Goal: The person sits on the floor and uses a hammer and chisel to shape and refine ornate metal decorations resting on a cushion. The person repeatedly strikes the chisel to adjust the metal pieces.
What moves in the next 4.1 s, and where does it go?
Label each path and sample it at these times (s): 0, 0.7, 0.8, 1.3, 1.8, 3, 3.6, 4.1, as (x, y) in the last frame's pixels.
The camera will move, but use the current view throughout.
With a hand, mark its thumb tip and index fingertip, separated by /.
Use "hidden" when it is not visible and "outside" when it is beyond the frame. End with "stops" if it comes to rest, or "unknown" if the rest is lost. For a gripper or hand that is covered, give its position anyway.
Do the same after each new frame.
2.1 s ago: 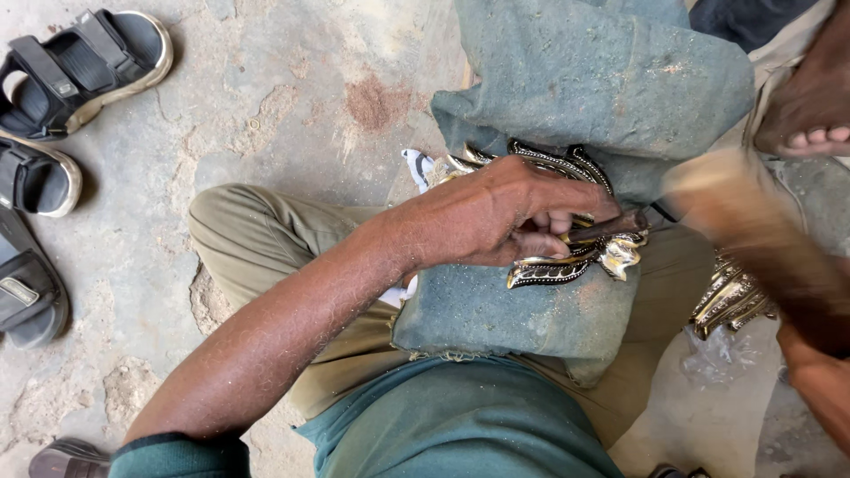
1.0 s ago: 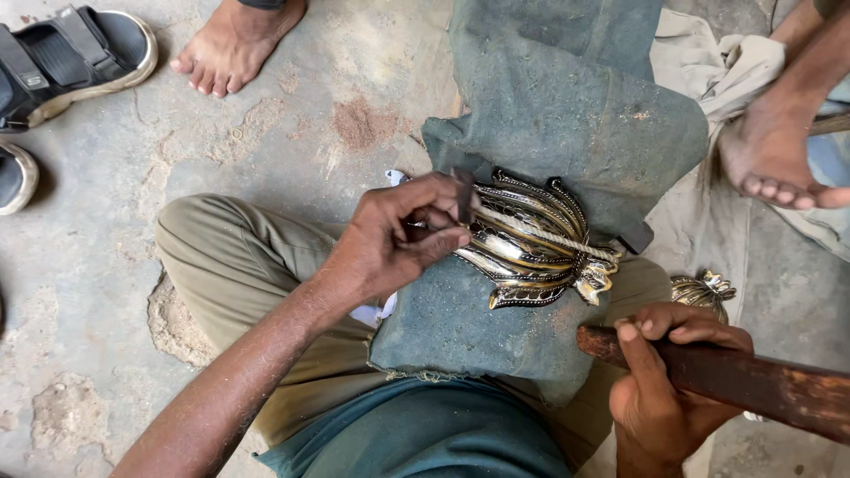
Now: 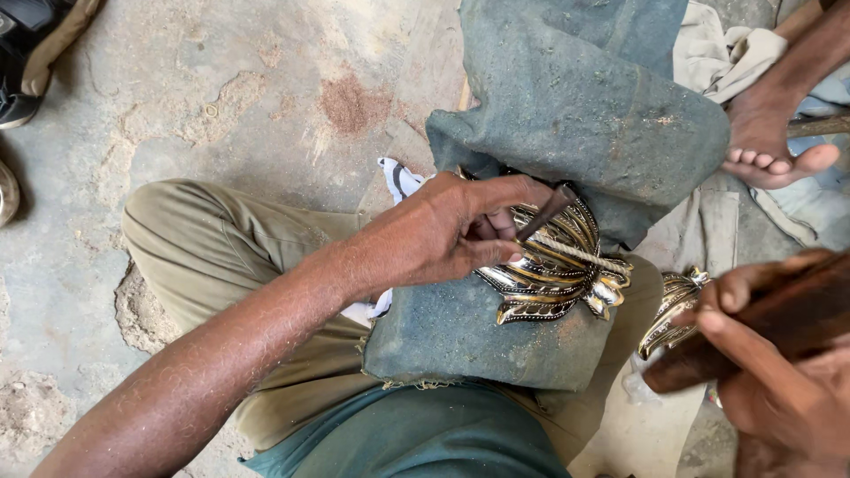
small dark metal chisel: (543, 215) (541, 215) (542, 217) (542, 221) (540, 218) (543, 231) (527, 233) (539, 259)
wooden mallet stick: (764, 323) (683, 219) (769, 205) (764, 209) (733, 206) (745, 233) (724, 392) (777, 388)
left hand: (515, 255)/(553, 195) (513, 255)/(547, 195) (513, 257)/(547, 195) (508, 262)/(551, 205) (508, 261)/(556, 196) (507, 269)/(564, 209) (511, 275)/(538, 219) (511, 288)/(547, 242)
right hand: (709, 319)/(760, 273) (702, 302)/(693, 256) (706, 291)/(711, 242) (701, 289)/(719, 256) (698, 300)/(710, 271) (696, 315)/(718, 270) (629, 352)/(696, 338) (698, 391)/(747, 359)

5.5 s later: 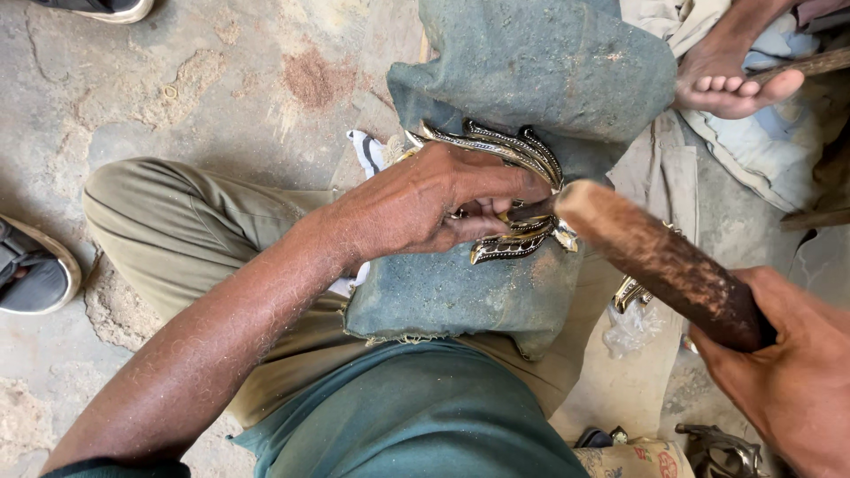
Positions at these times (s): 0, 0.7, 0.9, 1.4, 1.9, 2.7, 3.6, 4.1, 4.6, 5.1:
small dark metal chisel: (534, 210) (527, 205) (524, 205) (519, 202) (505, 177) stops
wooden mallet stick: (667, 266) (667, 246) (665, 240) (787, 202) (728, 256) (689, 120) (685, 144) (814, 117) (650, 190) (736, 161)
left hand: (503, 238)/(548, 187) (500, 232)/(541, 179) (500, 230)/(538, 180) (492, 235)/(526, 185) (490, 215)/(506, 160) (489, 210)/(500, 159) (483, 211)/(496, 156) (483, 209)/(499, 154) (482, 210)/(497, 164) (480, 212)/(500, 158)
right hand: (698, 313)/(715, 292) (685, 300)/(713, 288) (708, 291)/(715, 284) (697, 293)/(717, 263) (621, 272)/(658, 230) (698, 226)/(708, 169) (732, 246)/(721, 196) (717, 225)/(736, 181) (721, 249)/(732, 194) (727, 254)/(742, 204)

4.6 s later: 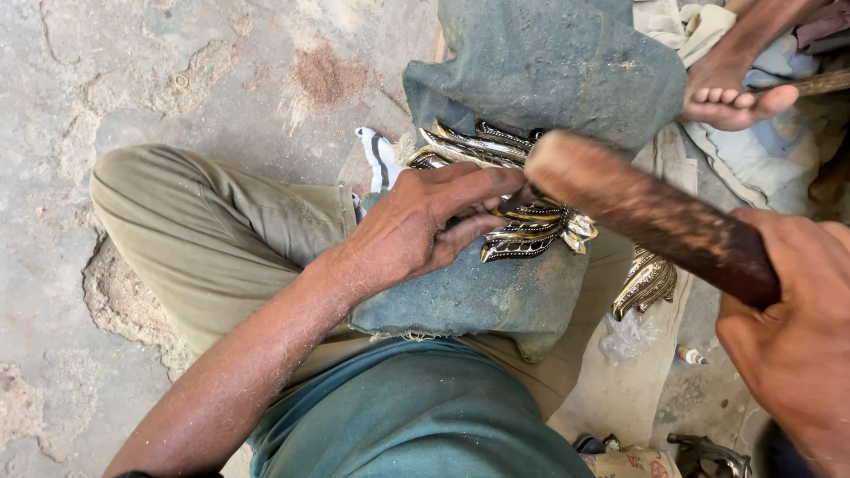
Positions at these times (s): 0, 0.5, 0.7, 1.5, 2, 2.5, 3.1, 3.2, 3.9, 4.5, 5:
small dark metal chisel: (515, 198) (520, 197) (499, 184) (510, 198) (520, 200) stops
wooden mallet stick: (657, 216) (739, 196) (765, 200) (659, 225) (785, 199) (666, 232) (677, 232) (695, 207) (661, 231) (662, 227) (795, 202)
left hand: (498, 225)/(518, 181) (496, 227)/(521, 176) (500, 217)/(519, 174) (495, 226)/(524, 170) (498, 231)/(529, 179) (496, 232)/(532, 178) (499, 235)/(535, 184) (501, 231)/(534, 182) (494, 236)/(533, 187) (496, 232)/(538, 180) (492, 230)/(537, 182)
right hand: (722, 278)/(735, 227) (726, 283)/(743, 237) (730, 282)/(747, 249) (738, 282)/(761, 244) (743, 289)/(747, 232) (741, 288)/(759, 251) (740, 291)/(742, 243) (729, 287)/(743, 245) (724, 271)/(735, 232) (729, 264)/(751, 227) (726, 277)/(752, 248)

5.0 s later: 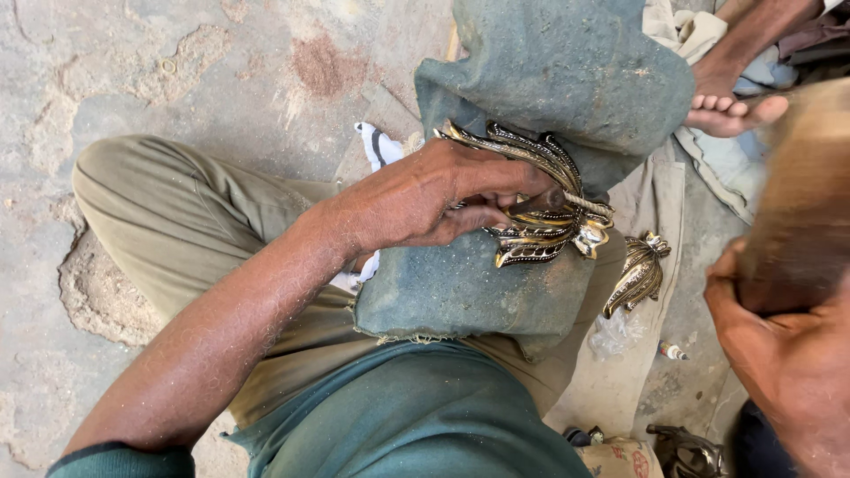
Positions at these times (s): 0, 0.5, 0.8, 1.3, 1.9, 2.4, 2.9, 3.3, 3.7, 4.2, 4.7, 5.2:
small dark metal chisel: (537, 203) (490, 156) (407, 132) (520, 174) (565, 173) (575, 198) (587, 218) (588, 223) (588, 215) (575, 210) (562, 176) (571, 191)
wooden mallet stick: (801, 212) (781, 294) (707, 321) (695, 300) (688, 300) (677, 304) (705, 313) (691, 297) (702, 269) (691, 281) (707, 275) (714, 266)
left hand: (507, 226)/(557, 179) (491, 190)/(509, 153) (428, 179)/(414, 139) (509, 213)/(519, 177) (547, 208)/(580, 159) (534, 221)/(586, 186) (543, 233)/(600, 208) (547, 235)/(608, 205) (538, 233)/(588, 215) (523, 226)/(564, 202) (529, 207)/(564, 163) (528, 218)/(575, 173)
right hand: (729, 282)/(757, 256) (690, 283)/(737, 270) (611, 278)/(670, 286) (595, 272)/(656, 272) (603, 273)/(660, 275) (618, 292)/(667, 291) (635, 305)/(670, 301) (635, 289)/(655, 282) (631, 294)/(651, 272) (621, 293)/(640, 282) (646, 281)/(678, 266) (665, 279)/(689, 252)

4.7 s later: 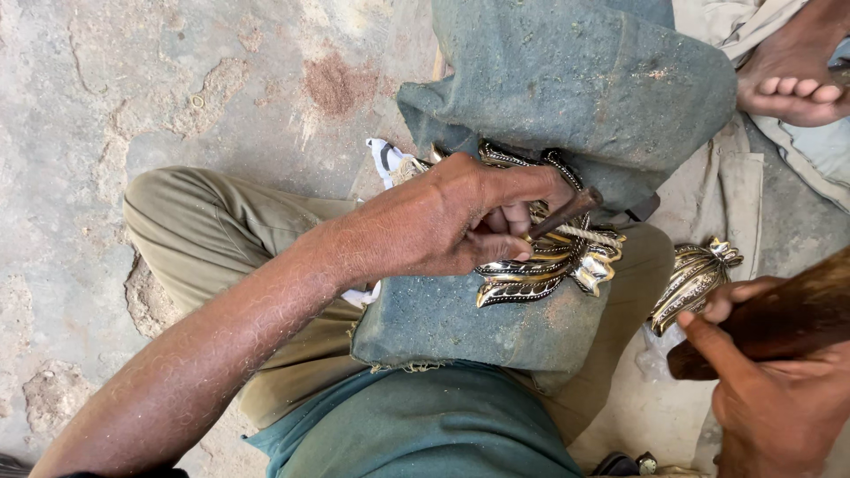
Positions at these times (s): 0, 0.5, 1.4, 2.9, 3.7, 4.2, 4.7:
small dark metal chisel: (562, 215) (576, 230) (575, 242) (576, 245) (574, 246) (570, 247) (570, 240)
wooden mallet stick: (770, 319) (789, 301) (735, 256) (731, 274) (772, 279) (773, 270) (798, 271)
left hand: (526, 250)/(563, 202) (528, 260)/(581, 209) (530, 268)/(598, 223) (524, 270)/(593, 229) (519, 273)/(592, 233) (521, 270)/(590, 235) (514, 263)/(582, 222)
right hand: (689, 318)/(731, 304) (722, 311)/(754, 283) (697, 329)/(717, 305) (692, 326)/(717, 299) (691, 324)/(712, 302) (688, 318)/(709, 298) (695, 321)/(718, 296)

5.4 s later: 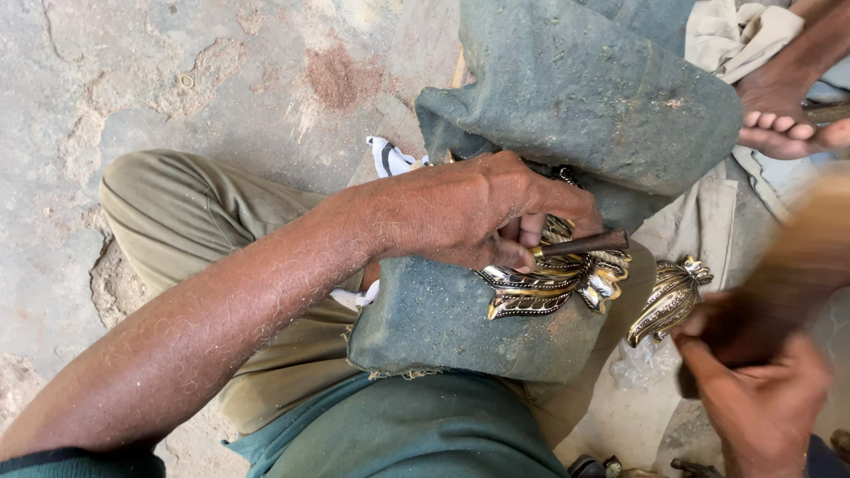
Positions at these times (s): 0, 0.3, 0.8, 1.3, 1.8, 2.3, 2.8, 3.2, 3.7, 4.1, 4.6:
wooden mallet stick: (773, 285) (717, 269) (673, 240) (768, 310) (734, 271) (767, 273) (791, 293) (799, 276) (780, 327) (781, 340) (818, 316)
left hand: (527, 269)/(598, 227) (527, 268)/(600, 221) (519, 264)/(592, 217) (525, 265)/(592, 220) (520, 265)/(591, 219) (524, 269)/(591, 222) (520, 268)/(589, 220) (527, 270)/(593, 230) (523, 273)/(590, 233) (525, 267)/(586, 206) (523, 272)/(588, 235)
right hand: (684, 337)/(707, 320) (673, 328)/(697, 300) (659, 312)/(680, 281) (689, 327)/(722, 313) (671, 321)/(695, 293) (680, 323)/(709, 297) (696, 329)/(726, 302) (707, 334)/(728, 307) (700, 334)/(727, 308) (709, 339)/(758, 320) (718, 341)/(758, 311)

